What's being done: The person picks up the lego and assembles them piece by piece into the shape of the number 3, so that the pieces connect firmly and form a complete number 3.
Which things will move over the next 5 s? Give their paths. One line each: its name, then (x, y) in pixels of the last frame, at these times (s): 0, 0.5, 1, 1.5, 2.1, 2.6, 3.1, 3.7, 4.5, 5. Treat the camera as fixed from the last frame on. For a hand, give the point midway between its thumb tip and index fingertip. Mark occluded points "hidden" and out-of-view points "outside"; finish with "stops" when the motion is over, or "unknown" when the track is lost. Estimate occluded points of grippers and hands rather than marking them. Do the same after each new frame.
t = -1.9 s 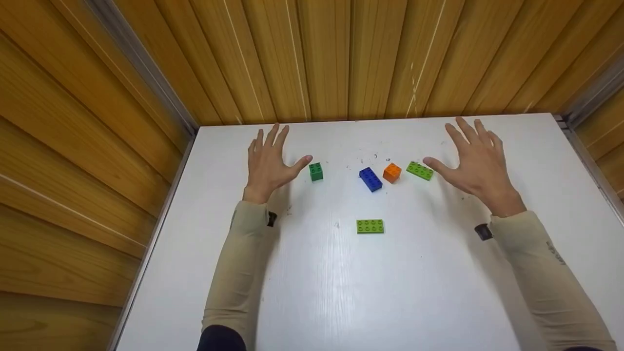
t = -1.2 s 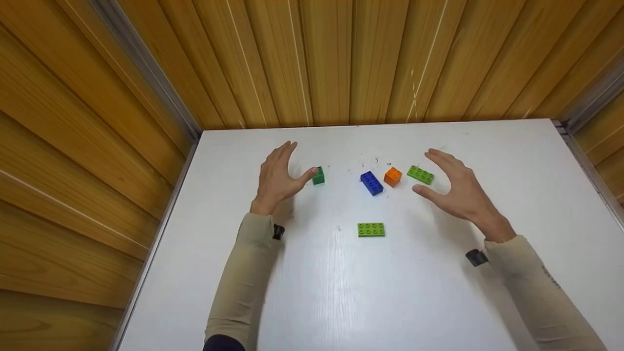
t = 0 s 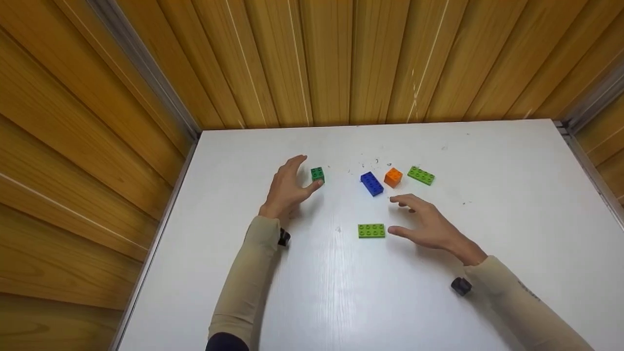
dark green square lego brick: (317, 175) (317, 175) (317, 175) (317, 174) (318, 175) (323, 177) (331, 179) (346, 184) (366, 196) (373, 202)
lime green flat lego plate: (371, 231) (371, 231) (371, 231) (370, 225) (370, 218) stops
left hand: (319, 171) (324, 173) (327, 176) (324, 176) (326, 180) (331, 182) (340, 183) (356, 189) (375, 201) (382, 208)
right hand: (394, 218) (387, 232) (385, 235) (383, 229) (383, 222) stops

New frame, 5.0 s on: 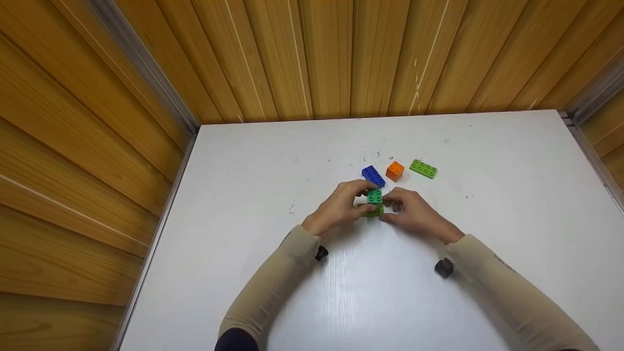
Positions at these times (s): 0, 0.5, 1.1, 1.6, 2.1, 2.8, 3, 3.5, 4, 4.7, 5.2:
dark green square lego brick: (374, 197) (376, 200) (378, 203) (379, 203) (379, 203) (378, 204) (378, 204) (379, 204) (379, 205) (377, 209) (376, 211)
left hand: (384, 203) (385, 205) (386, 207) (387, 208) (387, 209) (386, 209) (386, 209) (385, 210) (386, 212) (370, 218) (366, 215)

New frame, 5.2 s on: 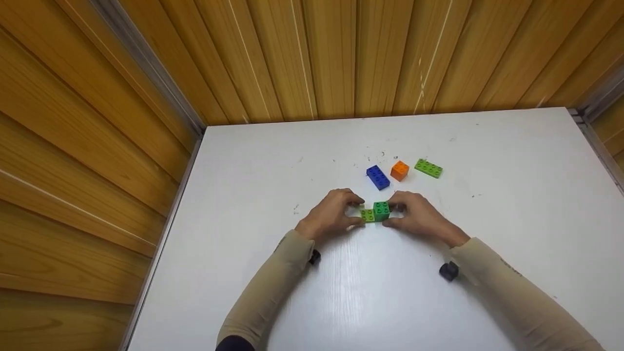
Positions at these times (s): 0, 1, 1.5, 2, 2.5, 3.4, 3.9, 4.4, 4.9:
blue rectangular lego brick: (377, 177) (377, 177) (378, 178) (377, 179) (377, 180) (374, 175) (370, 174) (366, 171) (367, 177)
left hand: (371, 215) (378, 178) (383, 176) (381, 177) (380, 180) (378, 178) (374, 179) (370, 178) (371, 183)

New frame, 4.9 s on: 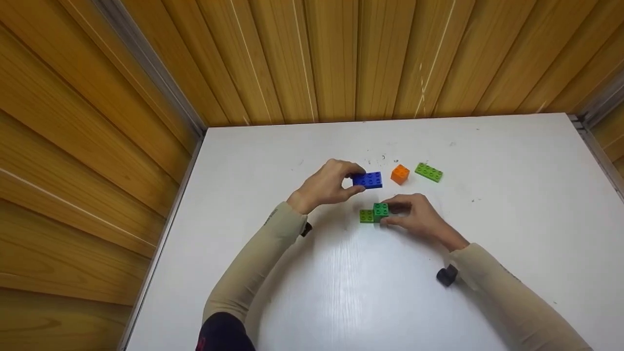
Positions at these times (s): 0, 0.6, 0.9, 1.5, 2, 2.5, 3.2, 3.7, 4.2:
blue rectangular lego brick: (368, 180) (369, 189) (372, 194) (374, 198) (375, 202) (375, 205) stops
left hand: (371, 186) (373, 194) (375, 199) (378, 203) (379, 206) (379, 209) stops

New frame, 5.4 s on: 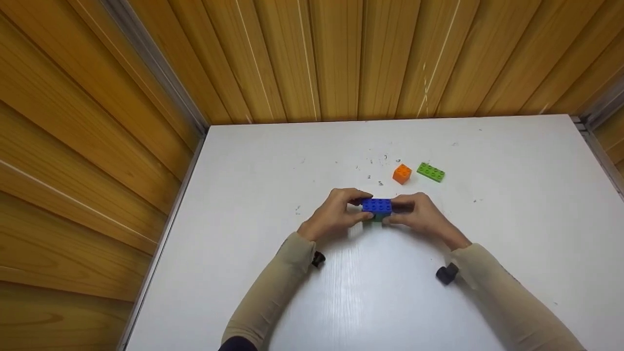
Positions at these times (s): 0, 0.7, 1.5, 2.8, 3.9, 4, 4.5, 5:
right hand: (388, 217) (388, 217) (396, 210) (407, 177) (410, 176) stops

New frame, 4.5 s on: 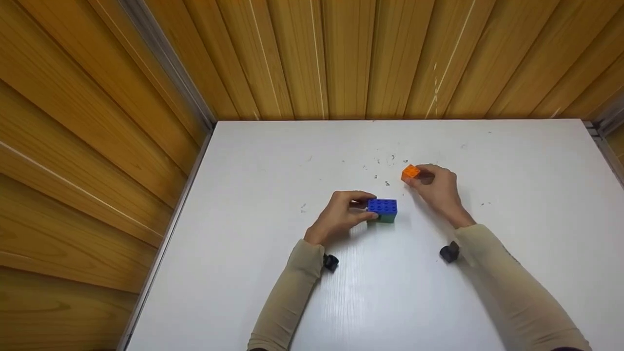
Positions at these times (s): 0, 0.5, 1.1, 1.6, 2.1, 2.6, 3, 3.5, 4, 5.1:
orange square lego brick: (410, 174) (413, 172) (413, 172) (414, 173) (412, 176) (406, 181) (402, 184) (397, 188) (394, 195) (392, 200)
right hand: (417, 176) (419, 174) (419, 174) (418, 175) (417, 178) (410, 184) (406, 187) (402, 191) (398, 197) (396, 203)

